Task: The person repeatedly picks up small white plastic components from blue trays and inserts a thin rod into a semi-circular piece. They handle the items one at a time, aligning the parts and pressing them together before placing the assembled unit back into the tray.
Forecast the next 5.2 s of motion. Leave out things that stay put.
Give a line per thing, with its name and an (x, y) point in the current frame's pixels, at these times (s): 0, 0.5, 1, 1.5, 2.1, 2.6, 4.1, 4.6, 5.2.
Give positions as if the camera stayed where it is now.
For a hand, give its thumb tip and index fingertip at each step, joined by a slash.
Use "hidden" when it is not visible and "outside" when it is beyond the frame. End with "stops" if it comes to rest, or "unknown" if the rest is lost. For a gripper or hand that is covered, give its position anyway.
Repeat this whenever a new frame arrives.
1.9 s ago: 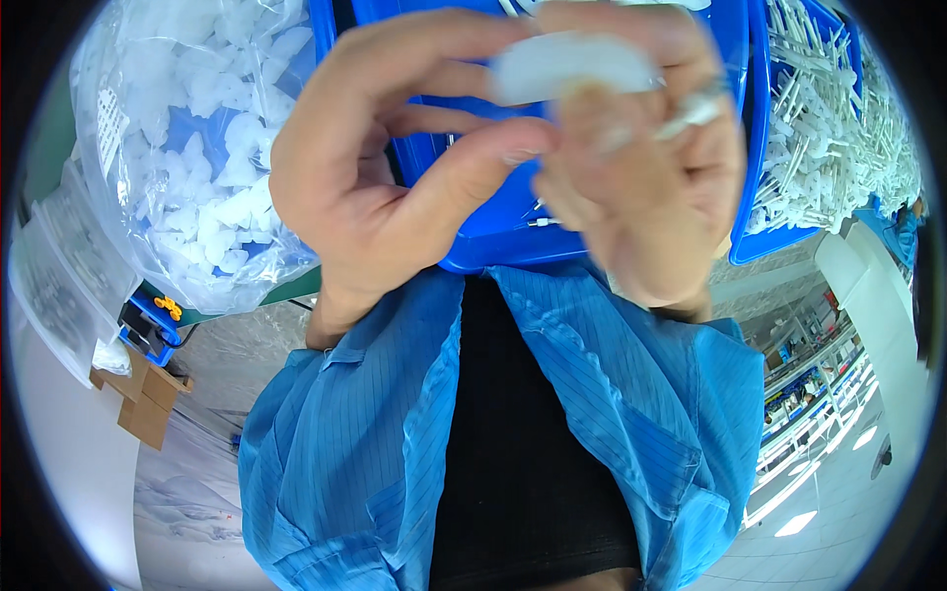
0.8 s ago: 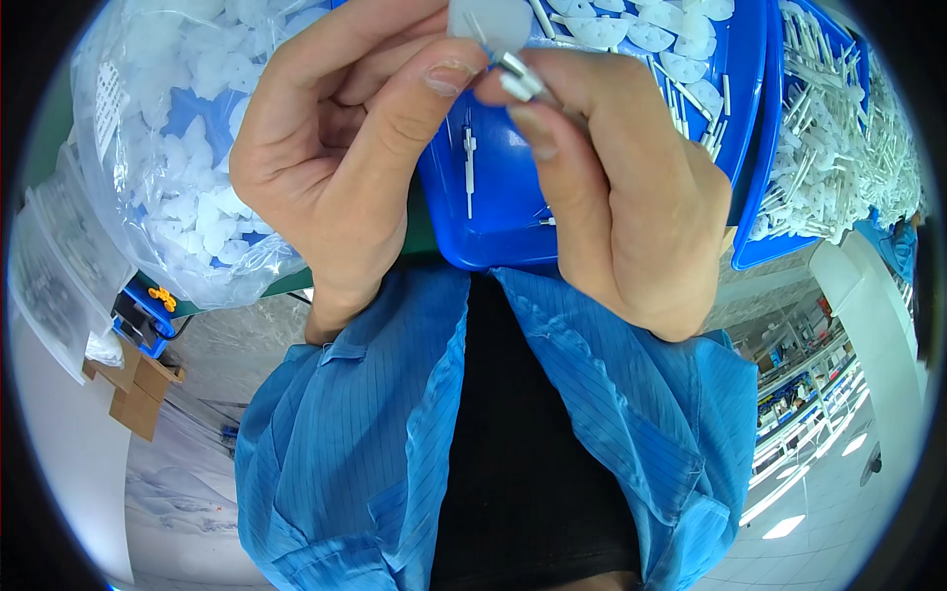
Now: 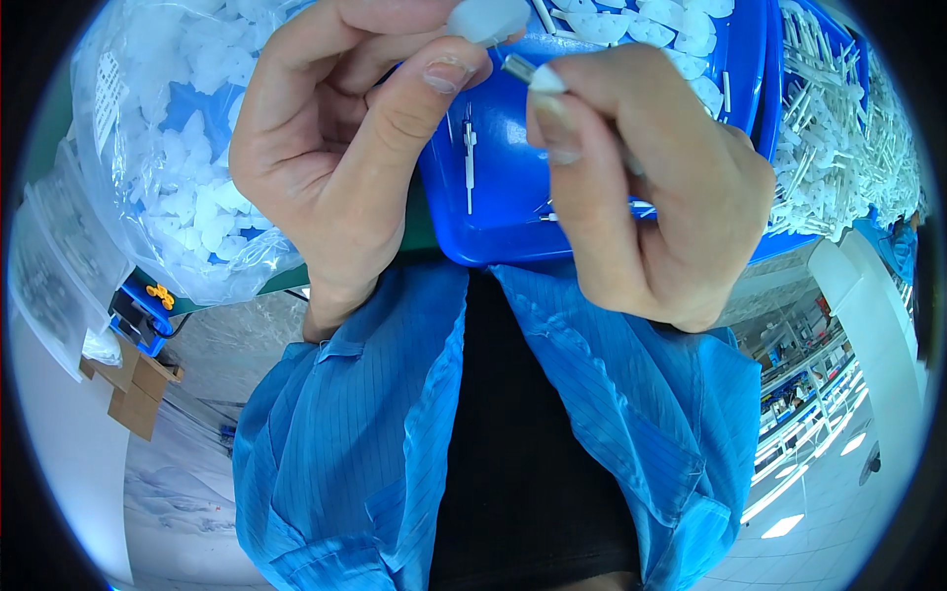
white semicircular plastic piece: (488, 18) (491, 32) (504, 94) (502, 140) (471, 65) (487, 98) (449, 35) (465, 44) (485, 45)
thin white rod with metal tip: (545, 81) (536, 64) (546, 130) hidden hidden hidden (453, 164) (456, 171) (470, 162)
thin white rod with metal tip: (469, 165) (469, 165) (469, 165) (469, 165) (469, 165) (469, 165) (532, 117) (559, 138) (560, 123)
left hand: (369, 74)/(332, 18) (407, 119)/(360, 41) (434, 151)/(376, 76) (518, 209)/(443, 61) (485, 140)/(466, 152) (457, 171)/(394, 204) (305, 104)/(333, 24) (345, 99)/(358, 18) (360, 95)/(359, 23)
right hand: (543, 112)/(531, 99) (524, 107)/(524, 80) (506, 162)/(514, 125) (512, 158)/(515, 107) (527, 124)/(488, 121) (546, 123)/(471, 138) (504, 131)/(507, 118) (521, 137)/(513, 135) (520, 120)/(513, 100)

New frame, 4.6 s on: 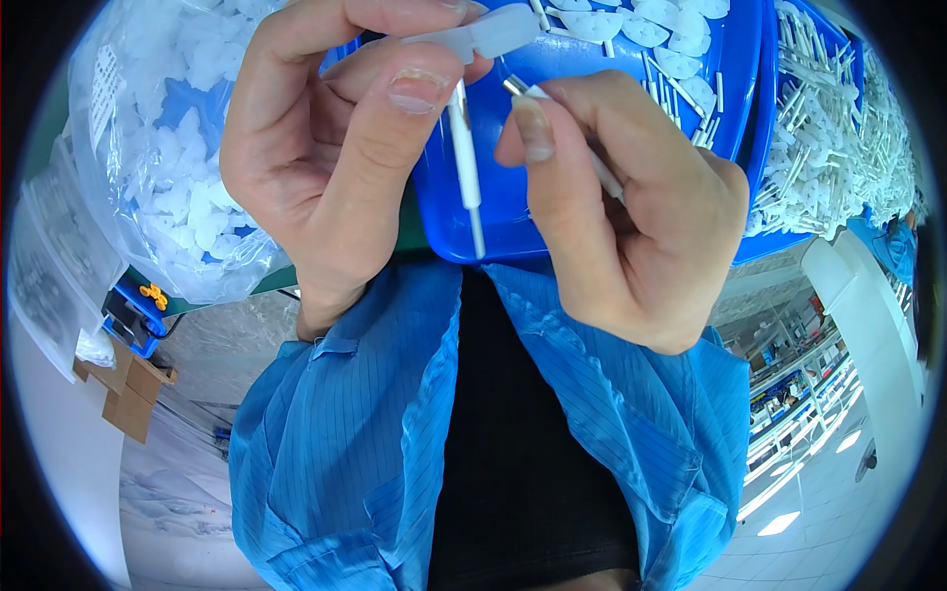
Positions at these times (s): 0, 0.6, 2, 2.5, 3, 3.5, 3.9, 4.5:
white semicircular plastic piece: (481, 34) (500, 37) (556, 102) (551, 114) (501, 23) (498, 32) (520, 44) (511, 95)
thin white rod with metal tip: (466, 160) (479, 153) hidden hidden (470, 143) (443, 163) (496, 158) (508, 179)
thin white rod with metal tip: (570, 133) (573, 117) hidden (568, 167) (515, 129) (494, 161) (543, 155) (531, 197)
thin white rod with metal tip: hidden hidden hidden hidden hidden (568, 89) (570, 99) (560, 114)
left hand: (357, 79)/(374, 0) (372, 76)/(374, 6) (524, 186)/(489, 118) (530, 184)/(523, 41) (401, 39)/outside (356, 58)/outside (402, 95)/(393, 5) (448, 139)/(398, 54)
right hand: (532, 131)/(523, 128) (532, 112)/(526, 93) (566, 139)/(548, 109) (673, 135)/(675, 133) (649, 132)/(679, 119) (553, 116)/(533, 85) (555, 122)/(547, 111) (530, 150)/(523, 127)

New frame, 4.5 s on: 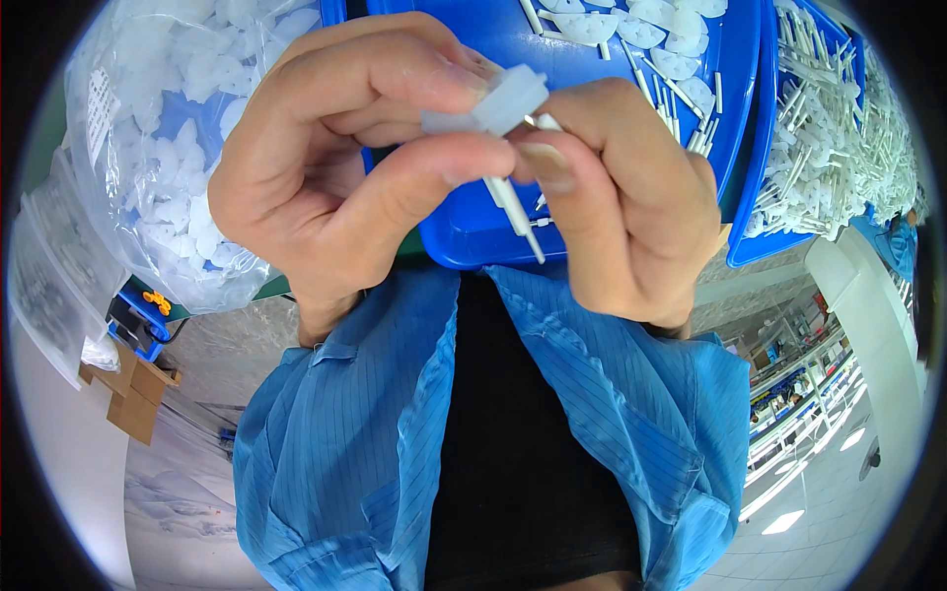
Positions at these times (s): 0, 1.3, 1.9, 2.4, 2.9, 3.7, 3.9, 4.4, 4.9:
white semicircular plastic piece: (496, 106) (813, 201) hidden hidden hidden hidden hidden hidden hidden
white semicircular plastic piece: (586, 28) (586, 28) (584, 37) (424, 89) (430, 33) (457, 24) (457, 16) (466, 22) (472, 35)
thin white rod with metal tip: hidden hidden hidden hidden (562, 42) (506, 91) (514, 85) (513, 80) (552, 107)
left hand: (433, 154)/(380, 70) (493, 282)/(495, 184) (421, 172)/(360, 5) (384, 146)/(353, 7) (356, 70)/outside (346, 10)/outside (377, 42)/outside (382, 60)/outside (416, 75)/(407, 18)
right hand: (516, 162)/(509, 138) (872, 247)/(812, 137) (617, 47)/outside (573, 211)/(593, 149) (575, 92)/(583, 46) (532, 114)/(502, 70) (525, 116)/(494, 73) (513, 106)/(498, 86) (557, 124)/(522, 141)

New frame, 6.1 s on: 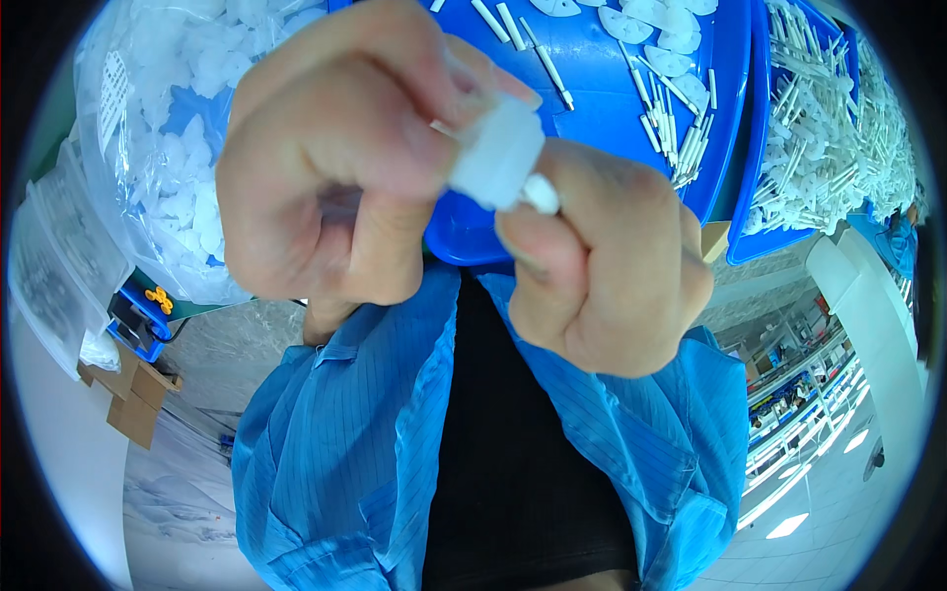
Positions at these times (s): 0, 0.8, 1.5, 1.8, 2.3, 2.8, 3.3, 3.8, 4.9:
white semicircular plastic piece: (497, 151) (514, 94) (440, 75) (419, 42) (356, 35) (354, 219) (284, 98) (491, 44) (507, 94)
thin white rod with metal tip: (540, 194) (484, 195) (439, 198) (411, 182) (320, 183) (257, 294) (244, 254) (495, 190) (482, 206)
thin white rod with metal tip: (547, 65) (555, 48) (558, 42) (549, 43) (541, 63) (526, 102) (542, 117) (567, 157) (539, 121)
left hand: (460, 197)/(381, 140) (494, 142)/(467, 100) (308, 166)/(327, 40) (249, 102)/outside (190, 126)/(265, 14) (182, 259)/(263, 191) (181, 171)/(191, 95) (397, 94)/(422, 19) (501, 199)/(431, 89)
right hand: (474, 214)/(502, 167) (543, 189)/(510, 109) (612, 113)/(581, 87) (604, 97)/(561, 71) (548, 118)/(518, 98) (531, 131)/(519, 107) (545, 137)/(532, 129) (518, 131)/(535, 138) (510, 149)/(506, 100)

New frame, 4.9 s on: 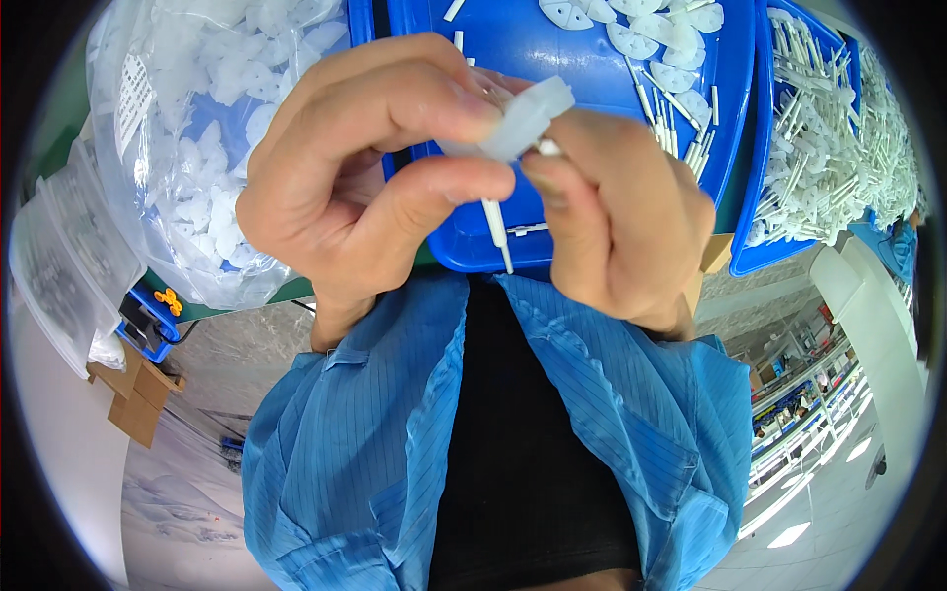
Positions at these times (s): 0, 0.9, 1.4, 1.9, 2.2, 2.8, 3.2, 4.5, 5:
white semicircular plastic piece: (518, 121) (552, 143) (540, 146) (578, 194) (545, 155) (456, 51) (480, 54) (494, 154) (504, 146)
thin white rod with metal tip: (496, 226) hidden hidden hidden (539, 259) (437, 196) (474, 195) hidden hidden
thin white rod with metal tip: (547, 148) hidden hidden hidden (570, 240) (456, 178) (505, 177) (552, 235) hidden
thin white rod with metal tip: hidden hidden hidden hidden (594, 116) (602, 146) (551, 105) (548, 156) (547, 144)
left hand: (513, 220)/(448, 116) (537, 208)/(486, 130) (557, 212)/(496, 118) (525, 256)/(519, 187) (502, 247)/(467, 117) (379, 92)/(405, 17) (413, 92)/(424, 25) (534, 243)/(464, 88) (512, 196)/(488, 101)
right hand: (520, 171)/(516, 125) (540, 192)/(546, 136) (548, 193)/(559, 130) (661, 139)/(637, 152) (633, 138)/(641, 126) (583, 150)/(581, 92) (547, 131)/(539, 114) (512, 176)/(518, 116) (524, 161)/(525, 111)

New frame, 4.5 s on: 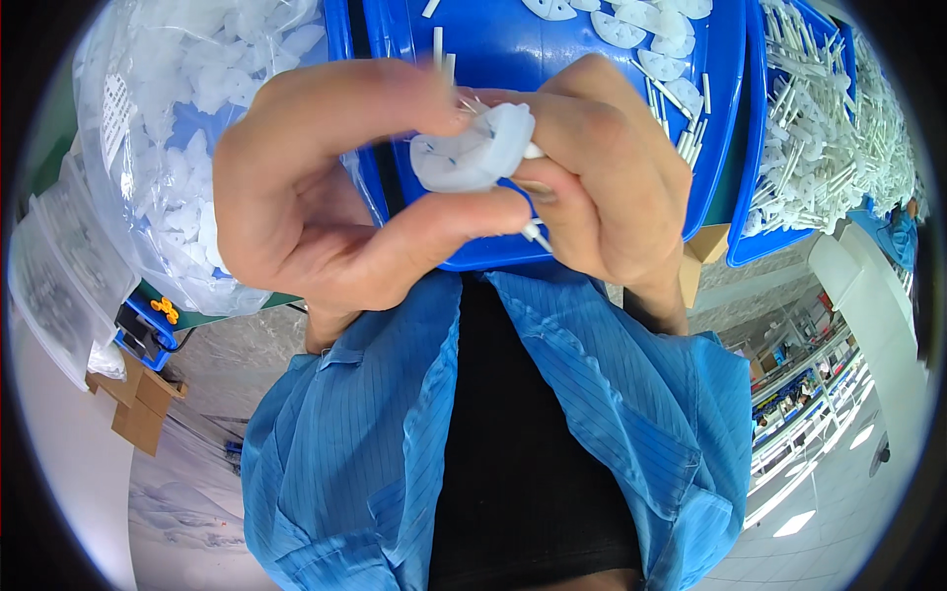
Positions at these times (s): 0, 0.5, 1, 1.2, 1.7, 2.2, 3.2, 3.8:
white semicircular plastic piece: (473, 151) (486, 142) (501, 141) (500, 145) (529, 150) (789, 175) hidden hidden
thin white rod with metal tip: (531, 151) (531, 139) (560, 148) (562, 151) hidden hidden hidden hidden
thin white rod with metal tip: hidden hidden hidden hidden hidden hidden (683, 135) (596, 157)
left hand: (517, 242)/(436, 85) (497, 193)/(464, 97) (501, 189)/(433, 72) (505, 188)/(471, 65) (495, 181)/(497, 183) (494, 249)/(446, 165) (440, 247)/(398, 132) (456, 221)/(423, 134)
right hand: (494, 173)/(499, 111) (508, 157)/(506, 105) (547, 157)/(547, 108) (552, 158)/(551, 107) (539, 190)/(510, 93) (846, 197)/(778, 137) (654, 140)/(666, 128) (572, 42)/outside

